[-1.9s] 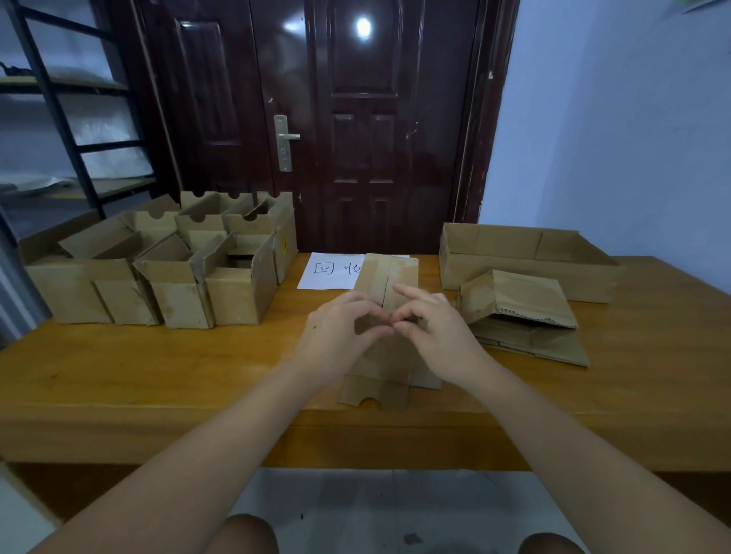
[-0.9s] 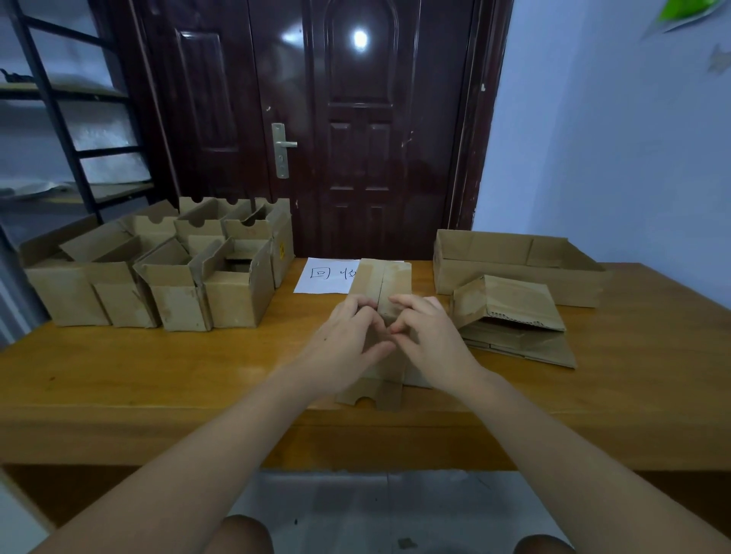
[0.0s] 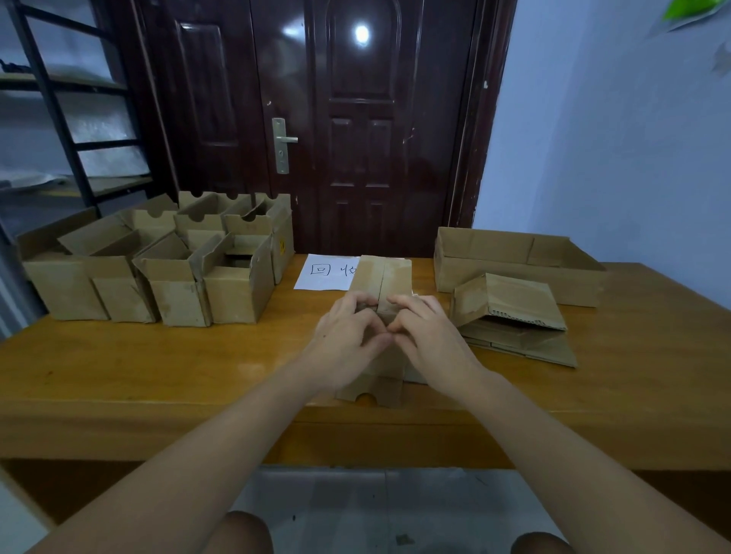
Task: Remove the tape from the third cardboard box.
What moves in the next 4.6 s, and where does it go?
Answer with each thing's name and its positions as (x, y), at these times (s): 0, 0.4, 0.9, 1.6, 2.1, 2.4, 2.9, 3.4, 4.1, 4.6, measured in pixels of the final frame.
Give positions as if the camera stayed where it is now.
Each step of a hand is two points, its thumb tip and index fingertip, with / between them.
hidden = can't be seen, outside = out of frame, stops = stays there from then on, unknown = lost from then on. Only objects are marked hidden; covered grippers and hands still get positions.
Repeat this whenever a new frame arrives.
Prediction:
tall brown cardboard box with notched flaps: (380, 328) (379, 327) (379, 322) (373, 319) (373, 328) (373, 329) (375, 326) (382, 332) (375, 345) (369, 342)
strip of clear tape: (382, 292) (381, 286) (403, 250) (459, 247) (444, 254) (453, 255) hidden hidden hidden hidden
left hand: (393, 335)/(386, 334) (384, 315)/(383, 315) (401, 254)/(401, 269) (427, 235)/(411, 243) (417, 237)/(401, 250) (413, 234)/(396, 248) (389, 222)/(377, 232) (346, 291)/(375, 259) (342, 317)/(340, 283) (330, 324)/(314, 275)
right hand: (391, 336)/(389, 334) (391, 316)/(384, 318) (406, 265)/(407, 252) (461, 236)/(460, 241) (445, 252)/(445, 256) (452, 252)/(458, 268) (450, 245)/(444, 242) (357, 314)/(373, 270) (416, 336)/(388, 284) (405, 325)/(407, 277)

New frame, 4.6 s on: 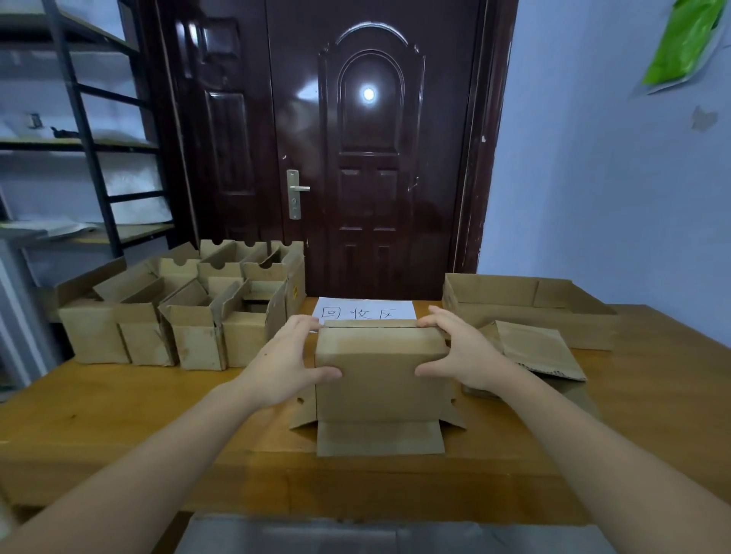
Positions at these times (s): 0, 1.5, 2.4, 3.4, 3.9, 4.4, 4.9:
tall brown cardboard box with notched flaps: (379, 386) (384, 390) (375, 381) (370, 358) (369, 376) (377, 421) (417, 350)
left hand: (342, 370)/(328, 322) (327, 370)/(350, 321) (318, 378)/(338, 331) (323, 351)/(281, 319) (319, 355)/(305, 329) (333, 452)/(326, 385) (376, 378)/(354, 303)
right hand: (414, 371)/(415, 323) (449, 354)/(417, 333) (436, 374)/(405, 340) (425, 349)/(419, 331) (424, 411)/(428, 329) (438, 451)/(432, 374) (483, 380)/(477, 302)

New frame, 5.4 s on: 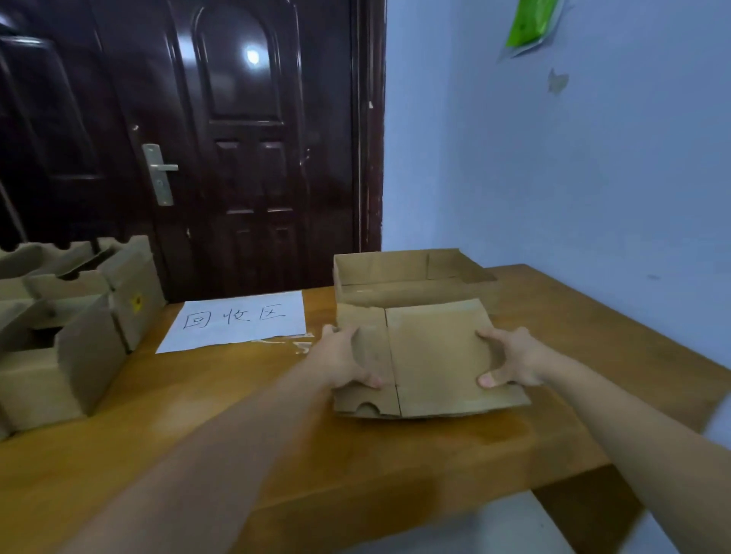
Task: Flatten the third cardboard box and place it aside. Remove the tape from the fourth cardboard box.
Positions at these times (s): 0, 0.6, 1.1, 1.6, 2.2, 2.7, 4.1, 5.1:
tall brown cardboard box with notched flaps: (420, 359) (424, 374) (421, 368) (421, 368) (422, 368) (431, 351) stops
small brown cardboard box with taped bottom: (55, 363) (55, 363) (55, 363) (55, 363) (55, 363) (55, 363) (180, 382) (236, 378)
left hand: (386, 384)/(355, 325) (403, 397)/(365, 354) (401, 381)/(383, 351) (418, 402)/(397, 359) (416, 401)/(396, 359) (290, 369)/(286, 331) (69, 385)/(62, 340) (176, 432)/(161, 427)
right hand: (475, 383)/(480, 328) (467, 365)/(474, 345) (421, 383)/(423, 354) (418, 383)/(422, 354) (419, 382)/(423, 353) (314, 359)/(310, 327) (215, 361)/(192, 356) (236, 425)/(253, 360)

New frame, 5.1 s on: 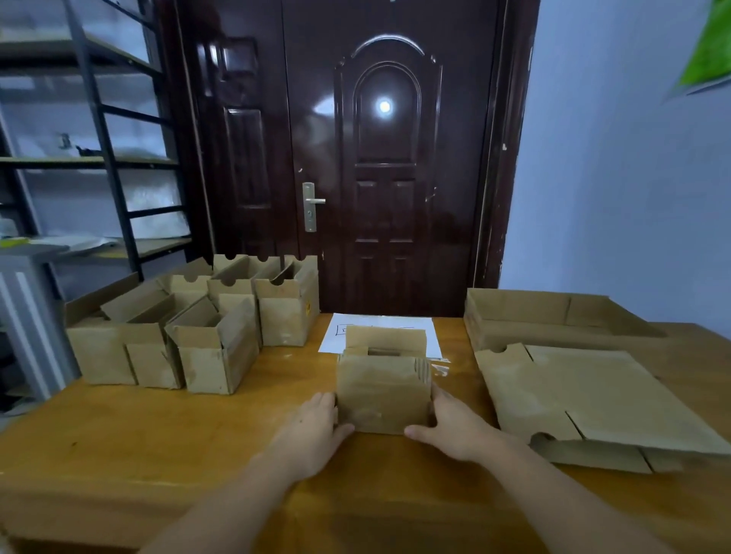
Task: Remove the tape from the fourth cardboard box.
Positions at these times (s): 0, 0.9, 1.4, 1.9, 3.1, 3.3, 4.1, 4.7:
small brown cardboard box with taped bottom: (384, 386) (390, 402) (389, 400) (390, 400) (391, 411) (392, 414) (393, 403) (376, 362)
left hand: (353, 419)/(340, 412) (342, 388)/(378, 362) (339, 390)/(327, 355) (357, 481)/(335, 375) (357, 391)/(352, 354) (366, 417)/(356, 362) (369, 394)/(341, 353) (362, 368)/(335, 354)
right hand: (401, 425)/(412, 372) (436, 408)/(396, 348) (435, 408)/(438, 353) (419, 462)/(424, 372) (428, 386)/(419, 356) (423, 421)/(413, 359) (419, 410)/(422, 363) (418, 366)/(427, 336)

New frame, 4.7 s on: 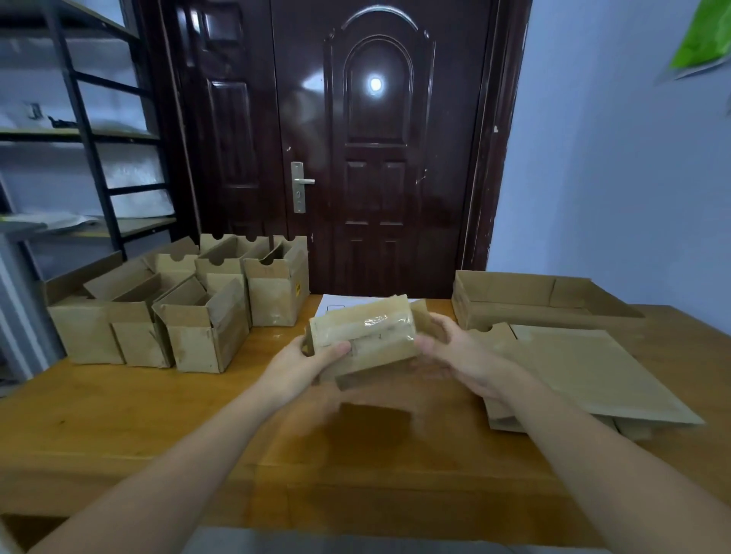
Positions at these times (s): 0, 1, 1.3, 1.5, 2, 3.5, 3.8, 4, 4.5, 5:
small brown cardboard box with taped bottom: (365, 340) (366, 387) (361, 393) (374, 394) stops
left hand: (353, 344)/(325, 332) (362, 374)/(354, 353) (378, 381)/(347, 375) (383, 401)/(367, 368) (378, 405)/(375, 371) (386, 378)/(370, 379) (377, 403)/(377, 364) (374, 404)/(372, 374) (381, 408)/(371, 383) (380, 397)/(370, 379)
right hand: (408, 342)/(416, 315) (386, 381)/(390, 341) (366, 409)/(368, 360) (392, 393)/(385, 360) (390, 411)/(384, 368) (384, 396)/(388, 380) (389, 392)/(386, 370) (397, 404)/(384, 368) (398, 399)/(386, 372) (400, 397)/(387, 374)

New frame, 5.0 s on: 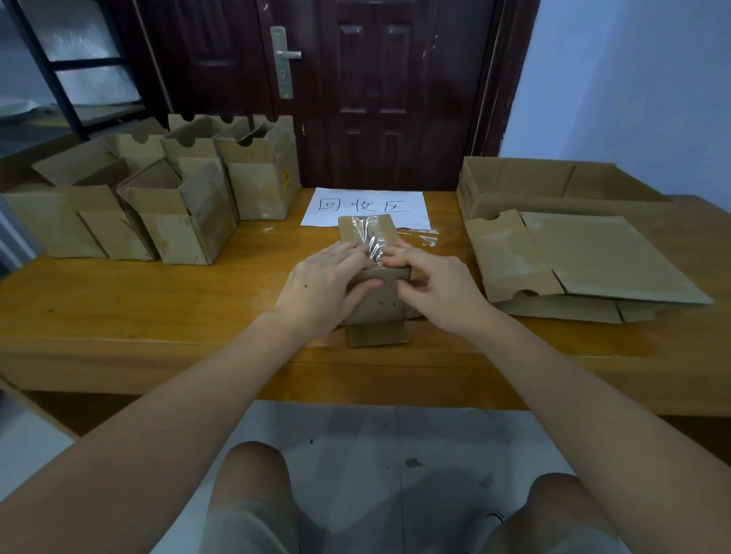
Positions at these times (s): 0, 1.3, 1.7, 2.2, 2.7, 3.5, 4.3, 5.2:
left hand: (375, 282)/(365, 264) (385, 278)/(369, 260) (382, 280)/(370, 260) (380, 294)/(374, 258) (378, 283)/(376, 254) (368, 289)/(373, 273) (369, 267)/(369, 256) (362, 291)/(379, 253)
right hand: (396, 282)/(382, 259) (395, 282)/(384, 252) (396, 289)/(386, 281) (394, 293)/(389, 280) (391, 286)/(383, 261) (391, 274)/(385, 265) (391, 263)/(390, 249) (405, 270)/(395, 265)

